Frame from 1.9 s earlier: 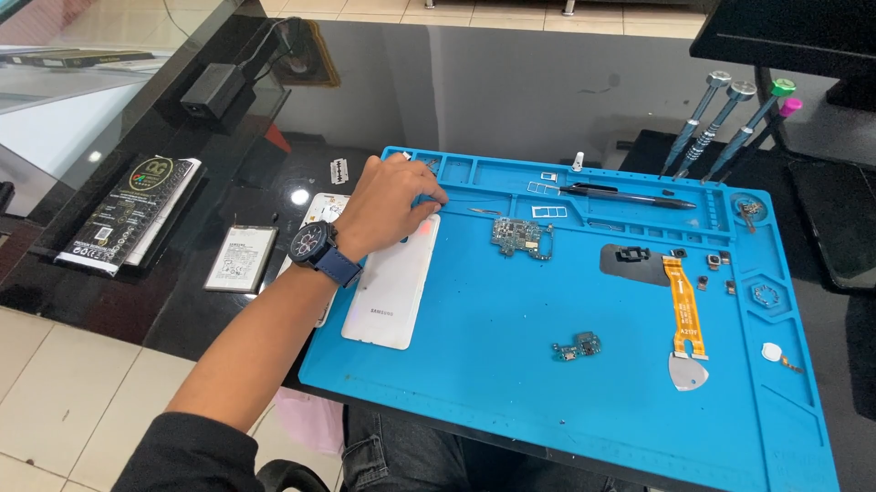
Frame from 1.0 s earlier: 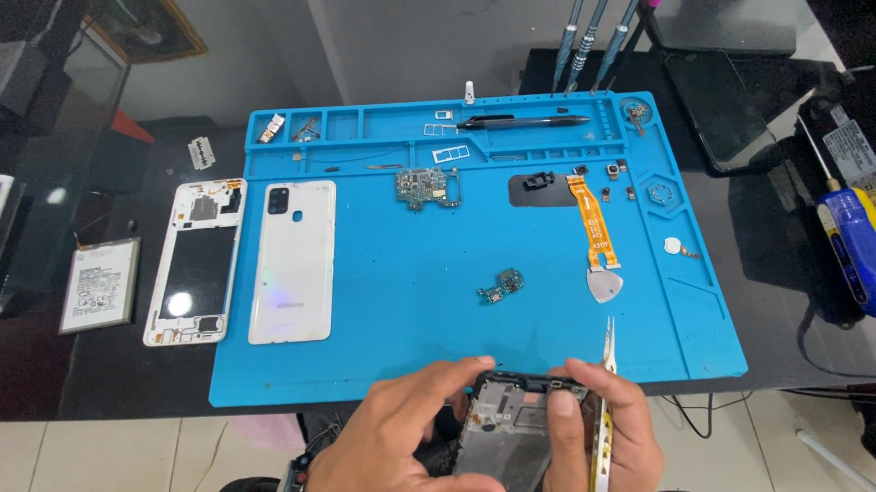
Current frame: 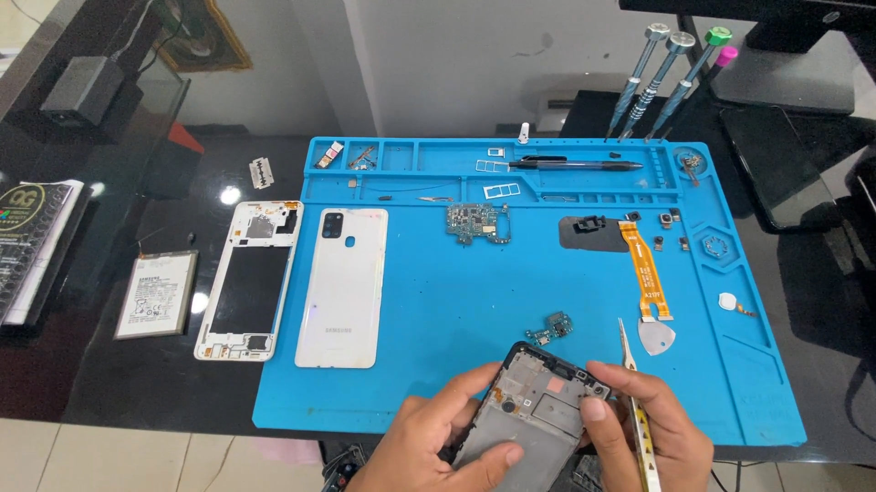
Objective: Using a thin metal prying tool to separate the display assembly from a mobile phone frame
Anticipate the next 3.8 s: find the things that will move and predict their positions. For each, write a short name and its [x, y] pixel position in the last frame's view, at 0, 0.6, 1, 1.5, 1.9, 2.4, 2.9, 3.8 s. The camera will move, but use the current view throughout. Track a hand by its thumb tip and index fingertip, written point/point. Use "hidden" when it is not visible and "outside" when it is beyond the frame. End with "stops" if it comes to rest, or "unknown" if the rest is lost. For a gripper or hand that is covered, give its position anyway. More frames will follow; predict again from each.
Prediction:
phone display assembly with gray frame: [520, 430] [507, 411] [497, 438] [514, 464] [511, 469] [510, 465] [511, 460] [499, 441]
metal tweezers with yellow band: [638, 417] [680, 430] outside outside outside outside outside [674, 482]
small round vibration motor: [508, 405] [529, 374] [543, 414] [550, 451] [553, 461] [551, 447] [547, 447] [542, 423]
left hand: [513, 441]/[509, 357] [495, 443]/[493, 361] [492, 479]/[506, 414] [489, 484]/[508, 431] [497, 486]/[515, 441] [490, 487]/[517, 425] [486, 480]/[516, 427] [479, 470]/[511, 406]
right hand: [588, 392]/[593, 368] [693, 441]/[674, 384] outside/[625, 462] outside outside outside/[615, 489] [615, 482]/outside [610, 451]/[637, 466]

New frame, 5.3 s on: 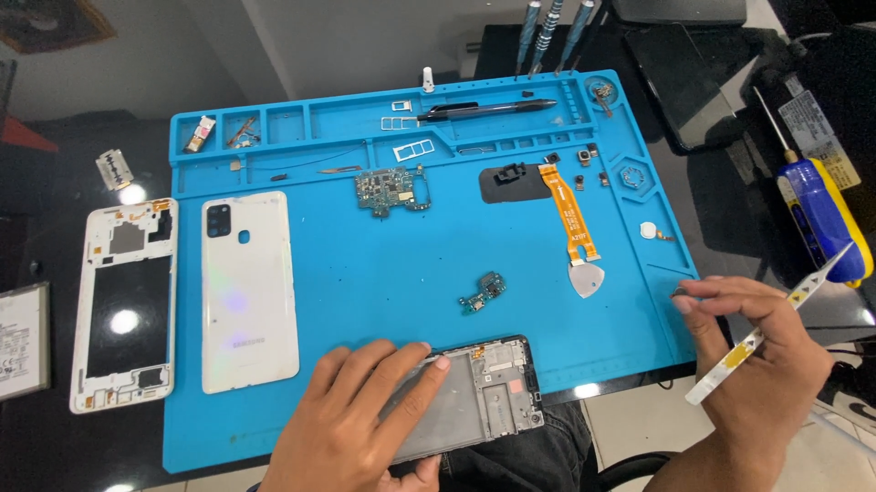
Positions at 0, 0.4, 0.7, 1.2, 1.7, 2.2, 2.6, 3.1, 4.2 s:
phone display assembly with gray frame: [441, 403] [446, 402] [444, 400] [452, 406] [455, 407] [455, 406] [438, 382] [402, 401] [445, 403]
metal tweezers with yellow band: [766, 328] [759, 310] [779, 357] [592, 440] [585, 439] [583, 436] [549, 425] [460, 424] [477, 423]
small round vibration motor: [679, 292] [669, 283] stops
left hand: [443, 446]/[443, 365] [443, 445]/[444, 363] [444, 446]/[445, 362] [438, 435]/[454, 403] [438, 434]/[458, 415] [437, 431]/[456, 413] [457, 429]/[437, 387] [416, 452]/[391, 430] [456, 476]/[459, 443]
right hand: [676, 298]/[701, 305] [675, 289]/[699, 287] [821, 426]/[775, 335] [581, 460]/[577, 413] [563, 435]/[555, 417] [577, 430]/[561, 415] [543, 460]/[544, 403] [453, 427]/[435, 398] [437, 410]/[436, 408]

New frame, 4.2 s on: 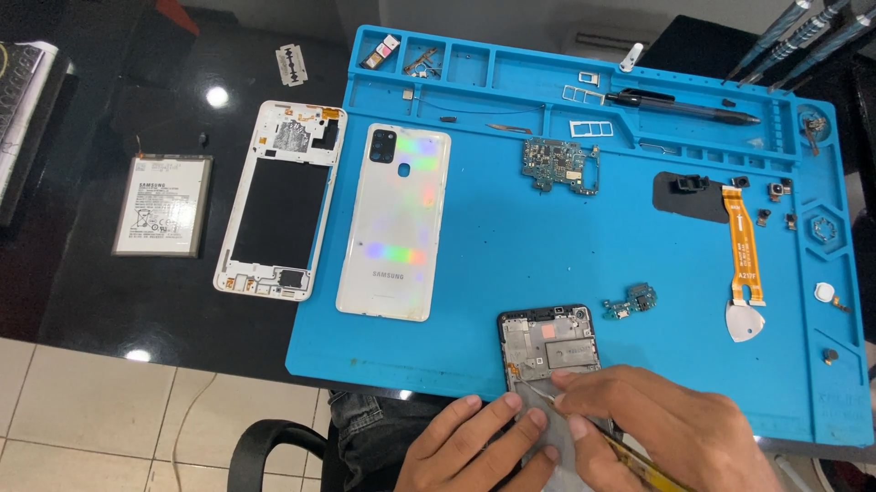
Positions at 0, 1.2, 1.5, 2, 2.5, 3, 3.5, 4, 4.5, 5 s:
metal tweezers with yellow band: [613, 443] [595, 450] [613, 437] [566, 449] [576, 448] [578, 443] [567, 451] [562, 451] [579, 452] [560, 451]
right hand: [571, 414]/[560, 410] [569, 424]/[559, 420] [554, 421]/[541, 394] [546, 448]/[535, 422] [556, 439]/[550, 422] [554, 444]/[547, 424] [553, 432]/[542, 423] [539, 437]/[533, 423] [546, 428]/[544, 420] [537, 439]/[531, 425]

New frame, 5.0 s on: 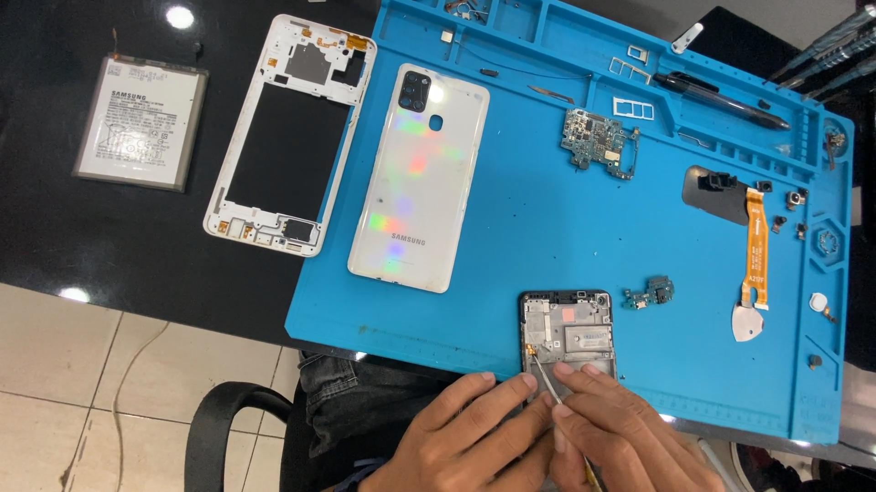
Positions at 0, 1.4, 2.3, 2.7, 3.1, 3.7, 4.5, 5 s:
metal tweezers with yellow band: [575, 437] [579, 436] [580, 434] [574, 430] [579, 417] [557, 398] [610, 436] [610, 436]
left hand: [555, 469]/[563, 439] [561, 453]/[557, 444] [562, 458]/[565, 437] [565, 459]/[568, 438] [561, 459]/[565, 435] [560, 464]/[567, 436] [558, 470]/[569, 437] [534, 465]/[521, 416]
right hand: [550, 423]/[546, 409] [559, 428]/[553, 406] [585, 440]/[555, 406] [586, 444]/[554, 408] [589, 434]/[557, 403] [575, 445]/[549, 404] [591, 431]/[574, 388] [590, 435]/[577, 391]

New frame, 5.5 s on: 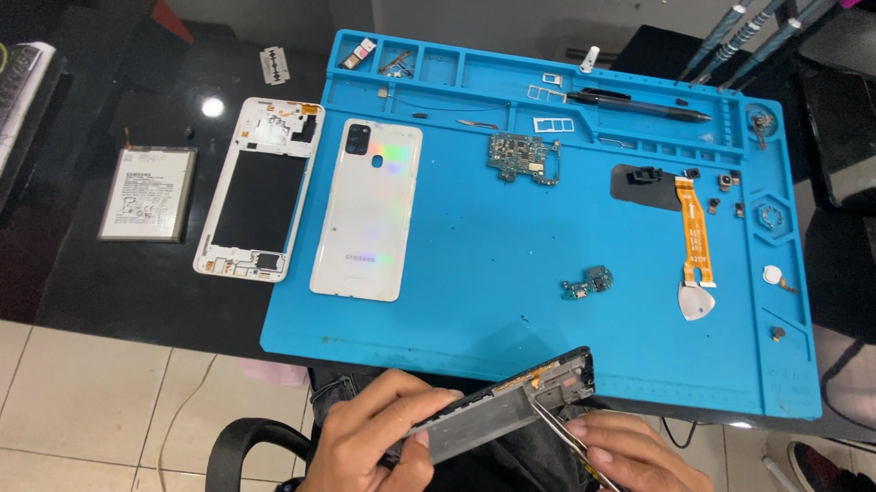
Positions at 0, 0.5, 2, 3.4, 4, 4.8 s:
phone display assembly with gray frame: [486, 413] [501, 417] [512, 358] [507, 367] stops
metal tweezers with yellow band: [575, 446] [654, 452] [665, 418] [678, 472] [695, 483] [757, 475]
left hand: [428, 423]/[456, 390] [436, 401]/[486, 387] [566, 383]/[565, 390] [568, 397]/[569, 396] [573, 408]/[567, 405] [571, 404]/[567, 403]
right hand: [596, 488]/[585, 435] [599, 421]/[619, 395] [607, 385]/[629, 381] [666, 473]/[674, 442] [661, 453]/[650, 449] [660, 443]/[663, 432]

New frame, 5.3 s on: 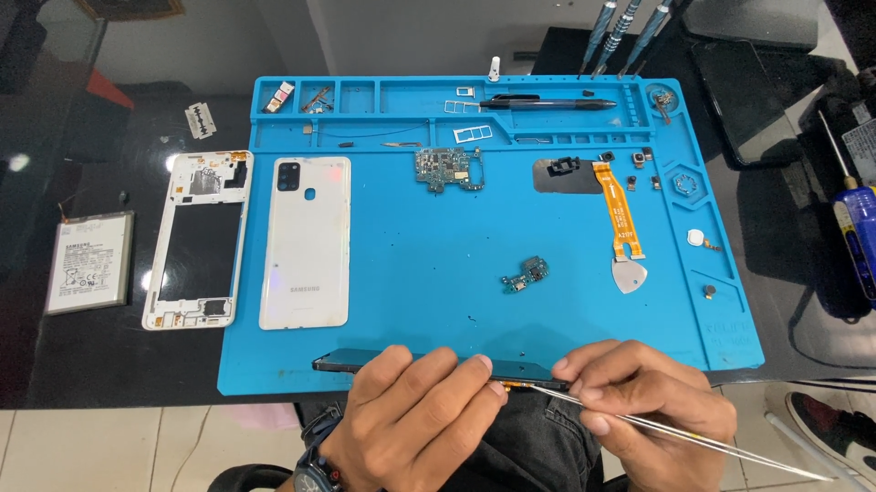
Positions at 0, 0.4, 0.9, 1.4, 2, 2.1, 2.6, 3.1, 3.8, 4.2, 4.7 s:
metal tweezers with yellow band: [664, 426] [664, 432] [632, 433] [626, 433] [617, 422] [615, 420] [612, 418] [606, 409] [601, 412] [607, 413] [611, 412]
left hand: [502, 393]/[499, 391] [504, 394]/[501, 391] [504, 393]/[500, 391] [503, 396]/[500, 394] [499, 417]/[484, 405] [501, 417]/[484, 406] [492, 411]/[482, 398] [454, 377]/[455, 363] [455, 377]/[450, 364] [474, 391]/[462, 363] [478, 394]/[469, 366]
right hand: [583, 415]/[587, 404] [578, 420]/[586, 404] [555, 427]/[565, 409] [544, 423]/[556, 408] [540, 418]/[549, 403] [538, 415]/[550, 402] [537, 419]/[544, 398] [539, 410]/[545, 393] [529, 411]/[541, 397] [537, 418]/[572, 399] [529, 417]/[569, 401]

